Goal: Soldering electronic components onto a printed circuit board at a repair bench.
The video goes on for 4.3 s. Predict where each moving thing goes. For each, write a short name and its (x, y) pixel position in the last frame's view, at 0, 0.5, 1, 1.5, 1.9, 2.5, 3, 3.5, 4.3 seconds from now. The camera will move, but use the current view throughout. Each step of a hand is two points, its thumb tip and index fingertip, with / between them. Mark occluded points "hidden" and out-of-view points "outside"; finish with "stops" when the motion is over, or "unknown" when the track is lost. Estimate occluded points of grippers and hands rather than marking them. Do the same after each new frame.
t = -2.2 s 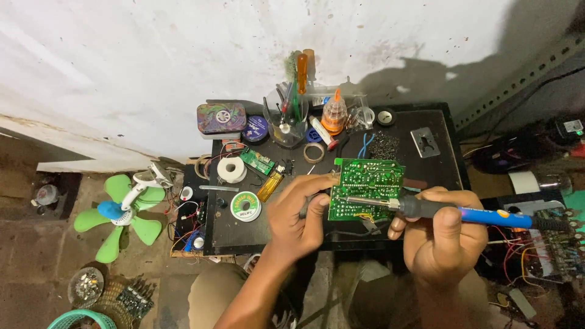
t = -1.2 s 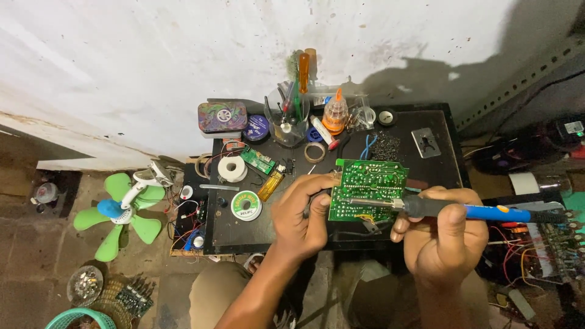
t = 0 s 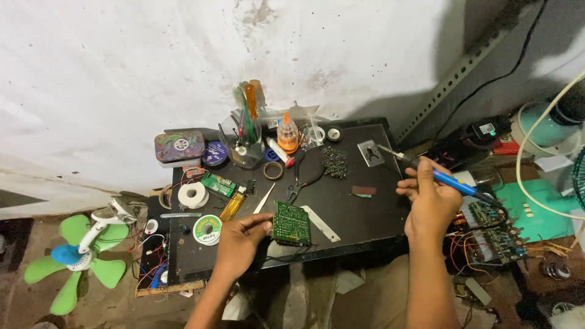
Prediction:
blue soldering iron: (433, 173) (427, 175) (431, 177) (438, 178) (423, 184) (409, 185) (418, 183) (437, 185) (415, 183)
steel wool ball: (335, 163) (335, 163) (335, 163) (336, 166) (329, 172) (332, 177) (334, 176) (326, 172) (338, 177)
left hand: (270, 225)/(273, 215) (264, 224)/(265, 222) (332, 190)/(327, 163) (331, 170)/(334, 159) (321, 180)/(322, 158) (325, 184)/(326, 165) (327, 186)/(327, 166) (320, 181)/(319, 160) (332, 186)/(330, 167)
right hand: (425, 162)/(420, 161) (424, 163)/(410, 166) (435, 165)/(412, 171) (446, 168)/(420, 172) (423, 173)/(403, 176) (399, 174)/(389, 176) (416, 172)/(403, 175) (440, 173)/(424, 176) (411, 172)/(398, 175)

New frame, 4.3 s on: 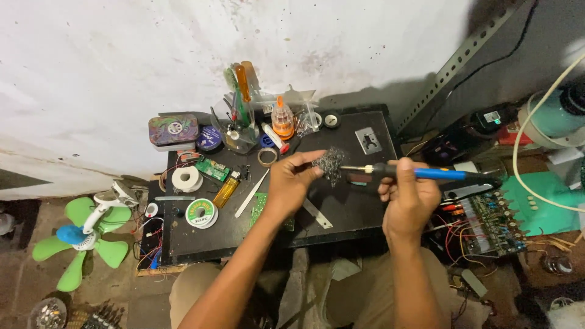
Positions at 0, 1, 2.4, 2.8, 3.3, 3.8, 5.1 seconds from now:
square green circuit board: (265, 209) (265, 209) (253, 231) (256, 230) (261, 225) (261, 236) (260, 250)
blue soldering iron: (409, 172) (430, 171) (311, 222) (305, 220) (319, 212) (359, 214) (367, 224)
steel wool ball: (330, 164) (354, 137) (348, 141) stops
left hand: (323, 173)/(323, 153) (272, 175)/(273, 163) (240, 222)/(243, 216) (247, 223)/(249, 214) (251, 221)/(252, 210) (255, 222)/(256, 205) (265, 235)/(275, 223)
right hand: (405, 160)/(392, 163) (426, 159)/(415, 157) (286, 239)/(290, 203) (283, 237)/(286, 203) (290, 233)/(303, 194) (313, 246)/(348, 197) (328, 259)/(356, 213)

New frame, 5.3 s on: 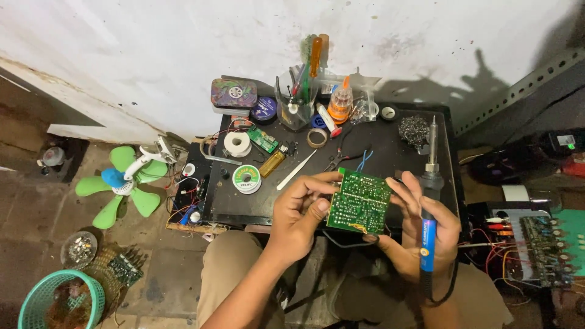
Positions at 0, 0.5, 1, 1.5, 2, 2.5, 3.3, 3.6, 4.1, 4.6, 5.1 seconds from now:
square green circuit board: (359, 202) (351, 199) (359, 202) (356, 203) (357, 203) (354, 201) (355, 202) (355, 203) (354, 199) (365, 214) (369, 217)
blue soldering iron: (430, 215) (477, 217) (452, 226) (440, 229) (439, 228) (436, 231) (438, 229) (436, 226) (448, 229) (481, 168) (470, 165)
left hand: (325, 199)/(334, 193) (314, 195)/(321, 187) (320, 199)/(327, 192) (318, 200)/(325, 194) (319, 199)/(325, 194) (317, 197)/(323, 192) (317, 200)/(325, 193) (318, 200)/(325, 193) (316, 198)/(322, 192) (337, 205)/(343, 204) (340, 207)/(347, 206)
right hand: (376, 240)/(422, 201) (440, 225)/(482, 194) (454, 234)/(432, 206) (436, 233)/(418, 211) (434, 231)/(417, 212) (427, 237)/(415, 212) (429, 235)/(417, 211) (432, 233)/(416, 209) (446, 235)/(430, 210) (481, 165)/(444, 183) (461, 157)/(433, 182)

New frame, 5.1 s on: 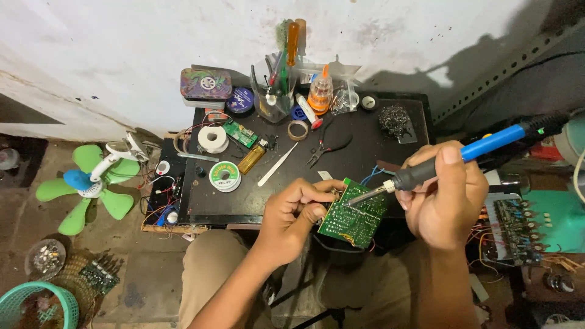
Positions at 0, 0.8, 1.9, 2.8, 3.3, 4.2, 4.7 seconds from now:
blue soldering iron: (454, 157) (450, 156) (464, 155) (428, 126) (425, 127) stops
right hand: (445, 149)/(417, 175) (440, 149)/(413, 176) (457, 151)/(421, 166) (420, 121)/(392, 147) (416, 122)/(390, 147) (415, 116)/(389, 143) (413, 120)/(394, 148)

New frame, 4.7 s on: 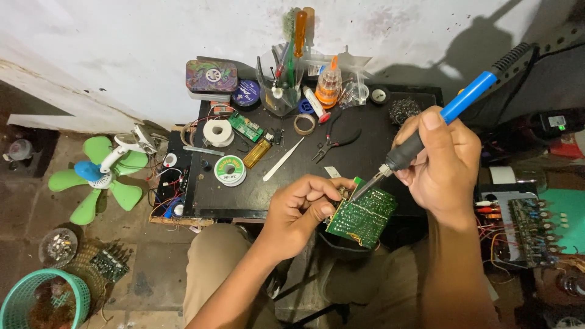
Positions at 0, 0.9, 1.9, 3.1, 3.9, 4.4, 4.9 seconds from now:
square green circuit board: (362, 213) (362, 213) (364, 213) (348, 190) (341, 187) (339, 185) (337, 184)
blue soldering iron: (436, 120) (434, 119) (432, 120) (434, 217) (419, 229) (417, 234) (414, 237)
left hand: (334, 203)/(337, 200) (332, 202)/(337, 199) (335, 203)/(339, 199) (310, 189)/(314, 178) (305, 185)/(309, 176) stops
right hand: (427, 115)/(405, 145) (426, 115)/(403, 146) (422, 114)/(403, 145) (411, 215)/(412, 200) (395, 230)/(406, 206) (394, 232)/(405, 210) (388, 231)/(396, 216)

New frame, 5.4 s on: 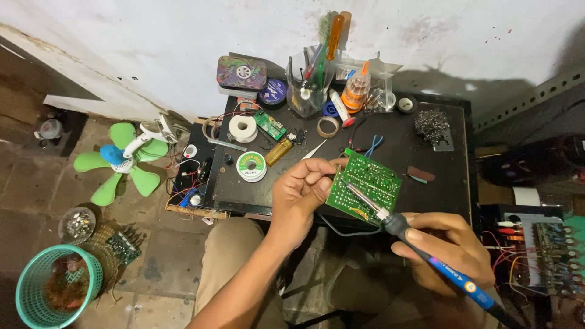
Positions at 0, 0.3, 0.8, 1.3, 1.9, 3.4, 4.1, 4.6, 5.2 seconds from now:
square green circuit board: (364, 187) (364, 187) (365, 187) (364, 187) (360, 186) (332, 179) stops
blue soldering iron: (429, 257) (432, 256) (430, 256) (429, 256) (440, 241) (544, 198) (553, 197) (535, 193) (529, 184)
steel wool ball: (432, 125) (432, 125) (432, 125) (432, 125) (432, 125) (432, 125) (427, 136) (409, 148) (410, 156)
flat metal soldering iron stand: (444, 142) (444, 142) (444, 142) (444, 142) (444, 142) (444, 142) (434, 148) (420, 151) (422, 151)
left hand: (330, 180)/(334, 173) (330, 180)/(335, 172) (332, 179)/(335, 171) (331, 180)/(334, 171) (331, 177)/(334, 169) (362, 164)/(364, 148) (415, 142)/(432, 119) (400, 163)/(411, 133) (413, 170)/(411, 155)
right hand: (397, 250)/(408, 229) (397, 251)/(414, 230) (396, 243)/(404, 230) (396, 246)/(404, 227) (412, 227)/(426, 220) (551, 183)/(531, 181) (563, 184)/(530, 185) (541, 178)/(514, 181) (537, 170)/(517, 168)

